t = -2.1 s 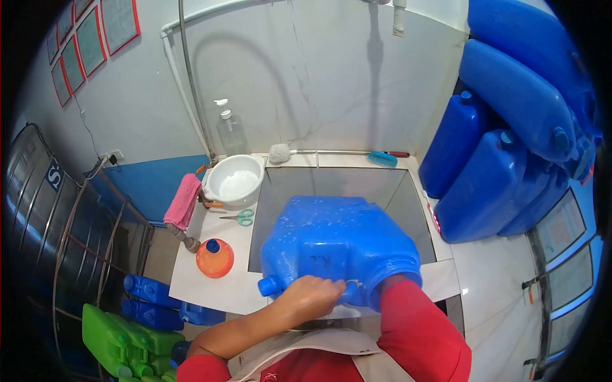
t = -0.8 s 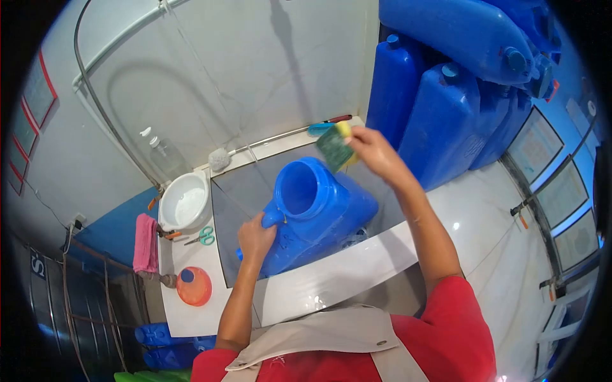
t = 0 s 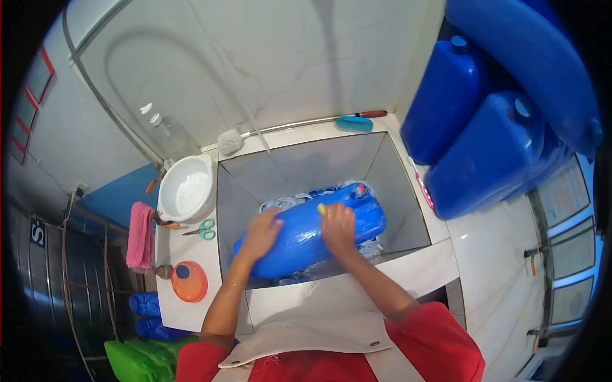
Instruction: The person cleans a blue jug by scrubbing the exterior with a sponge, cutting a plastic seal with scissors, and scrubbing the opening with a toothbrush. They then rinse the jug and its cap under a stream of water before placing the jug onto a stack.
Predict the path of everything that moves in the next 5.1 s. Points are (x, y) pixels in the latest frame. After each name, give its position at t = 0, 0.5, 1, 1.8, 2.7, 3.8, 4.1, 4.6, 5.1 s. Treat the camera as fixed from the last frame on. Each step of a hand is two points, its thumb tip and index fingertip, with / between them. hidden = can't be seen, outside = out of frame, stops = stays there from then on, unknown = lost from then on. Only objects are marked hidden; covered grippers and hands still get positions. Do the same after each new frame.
blue plastic water jug: (308, 234) (307, 249) (304, 253) (304, 253) (302, 249) stops
yellow and green sponge: (322, 209) (298, 122) (310, 129) stops
teal-handled scissors: (203, 230) (203, 230) (197, 230) (358, 196) (374, 233) (369, 241) (381, 227) (379, 229) (362, 233)
left hand: (276, 224)/(274, 208) (293, 239)/(288, 222) (222, 227)/(214, 213) (353, 204)/(354, 182) (355, 222)/(354, 214) stops
right hand: (329, 215)/(332, 210) (294, 131)/(296, 122) (267, 157)/(264, 161) (359, 195)/(355, 195) (386, 222)/(367, 235) (369, 228)/(366, 241) (388, 213)/(374, 229) (388, 214)/(375, 230) (365, 220)/(361, 235)

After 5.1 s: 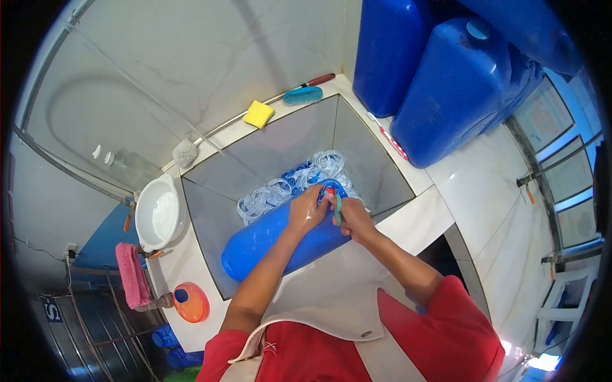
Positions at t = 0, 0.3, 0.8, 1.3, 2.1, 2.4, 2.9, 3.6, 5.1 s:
blue plastic water jug: (287, 235) (290, 235) (292, 232) (300, 231) (297, 232) (294, 232) (295, 232) (295, 234) (262, 254)
teal-handled scissors: (337, 205) (347, 185) (362, 167) (349, 193) (344, 169) (338, 165) (340, 176) (355, 165) (182, 265)
left hand: (329, 197)/(325, 188) (331, 196)/(325, 188) (334, 189)/(328, 190) (327, 185)/(324, 190) (327, 183)/(322, 187) (328, 181)/(322, 183) (325, 179)/(320, 182) (328, 199)/(322, 206) (193, 242)/(190, 236)
right hand: (333, 192)/(335, 208) (341, 173)/(344, 191) (353, 162)/(358, 175) (348, 182)/(348, 185) (359, 170)/(348, 165) (354, 159)/(347, 157) (354, 169)/(349, 169) (370, 165)/(366, 158) (166, 215)/(165, 213)

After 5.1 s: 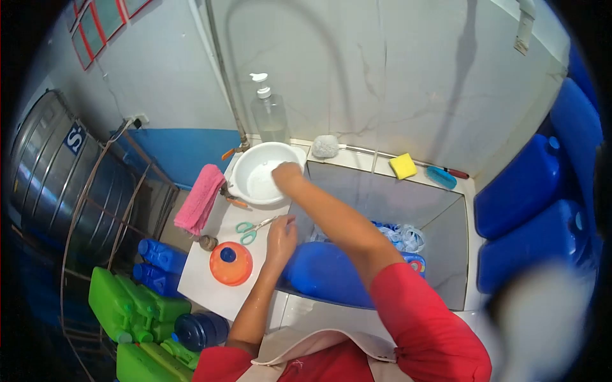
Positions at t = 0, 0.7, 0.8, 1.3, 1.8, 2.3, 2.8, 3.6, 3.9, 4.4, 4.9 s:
blue plastic water jug: (342, 277) (365, 279) (366, 278) (371, 278) (374, 278) (372, 278) (371, 278) (371, 278) (375, 279) (376, 280) (371, 278)
pink and white toothbrush: hidden (445, 278) (444, 282) (449, 283) (459, 288) (454, 297) (462, 289) (462, 302) (469, 289) (466, 278) (476, 285)
left hand: (292, 223)/(292, 216) (415, 272)/(425, 259) (414, 276)/(422, 261) (418, 275)/(418, 260) (421, 277)/(417, 263) (416, 279)/(415, 261) (420, 277)/(410, 266) (409, 272)/(410, 264) (414, 267)/(417, 261) (422, 277)/(420, 264) (416, 276)/(412, 265)
right hand: (281, 181)/(279, 178) (440, 285)/(435, 274) (435, 290)/(430, 280) (431, 290)/(430, 281) (428, 291)/(429, 283) (423, 296)/(425, 287) (429, 295)/(431, 286) (432, 302)/(431, 294) (446, 277)/(440, 273) (440, 273)/(436, 271) (445, 276)/(443, 270)

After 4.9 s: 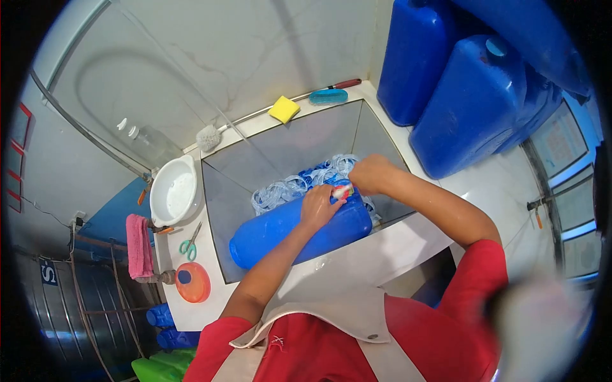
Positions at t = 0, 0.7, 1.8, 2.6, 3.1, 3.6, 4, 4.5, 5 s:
blue plastic water jug: (300, 227) (301, 229) (298, 229) (291, 229) (301, 219) (313, 190) (288, 191) (258, 205) (268, 196)
pink and white toothbrush: (347, 188) (350, 181) (345, 194) (435, 197) (424, 192) stops
left hand: (345, 202)/(334, 194) (347, 200)/(334, 177) (322, 198)/(332, 181) (345, 193)/(340, 180) (308, 161)/(313, 150) (273, 230)/(270, 216) (259, 195)/(256, 191) (256, 190)/(254, 201) (253, 173)/(252, 181)
right hand: (368, 187)/(365, 182) (364, 179)/(362, 178) (368, 191)/(367, 190) (435, 209)/(434, 202) (336, 170)/(336, 156) (358, 140)/(357, 140) (298, 104)/(299, 108) (238, 136)/(238, 143) (233, 131)/(234, 136)

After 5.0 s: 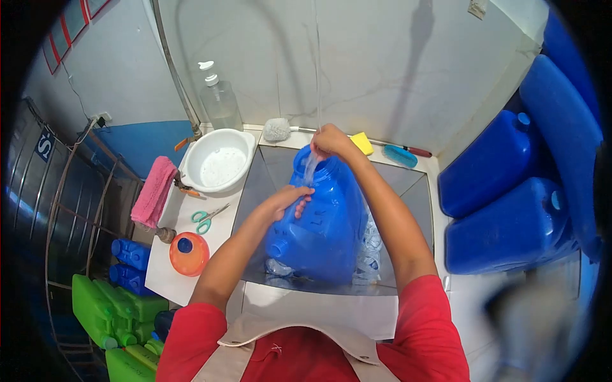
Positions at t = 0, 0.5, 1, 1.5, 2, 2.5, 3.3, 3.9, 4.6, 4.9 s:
blue plastic water jug: (318, 222) (312, 218) (332, 210) (333, 212) (316, 222) (323, 231) (236, 225) (246, 223) (242, 222) (240, 223)
light blue scrub brush: (400, 156) (400, 156) (400, 156) (400, 156) (400, 156) (409, 159) (325, 242) hidden hidden (352, 159)
left hand: (316, 193)/(310, 199) (297, 205)/(292, 210) (335, 186)/(331, 171) (335, 186)/(332, 172) (298, 209)/(292, 214) (293, 235)/(288, 226) (172, 274)/(172, 269) (179, 284)/(177, 277) (180, 290)/(169, 280) (176, 294)/(171, 287)
right hand: (316, 143)/(315, 149) (316, 149)/(313, 156) (314, 145)/(311, 149) (315, 138)/(309, 141) (315, 143)/(311, 150) (390, 144)/(393, 135) (321, 216)/(316, 219) (335, 164)/(331, 165) (326, 161)/(319, 163) (340, 154)/(332, 158)

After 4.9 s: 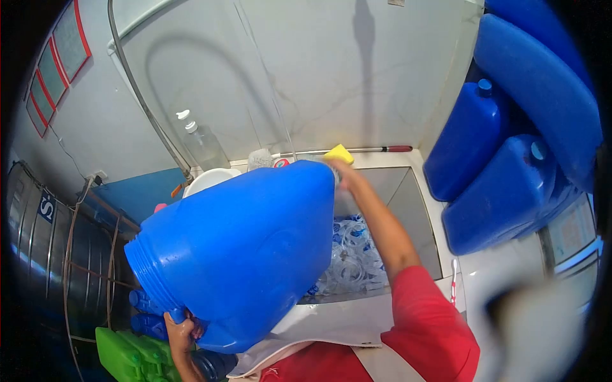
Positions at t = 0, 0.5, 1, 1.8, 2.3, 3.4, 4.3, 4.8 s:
blue plastic water jug: (239, 250) (241, 248) (263, 236) (310, 234) (320, 222) (304, 240) (241, 220) (227, 229)
light blue scrub brush: (332, 172) (329, 163) (370, 179) (389, 155) stops
left hand: (192, 322)/(187, 316) (195, 316)/(190, 312) (216, 288)/(215, 282) (294, 232)/(289, 232) (313, 199)/(300, 190) (290, 220)/(298, 236) (188, 293)/(208, 281) (163, 309)/(181, 296)
right hand: (320, 170)/(313, 175) (330, 164)/(323, 173) (374, 176)/(377, 177) (295, 173)/(294, 181) (293, 166)/(291, 171) (296, 219)/(282, 204) (243, 113)/(266, 103) (246, 124)/(265, 113)

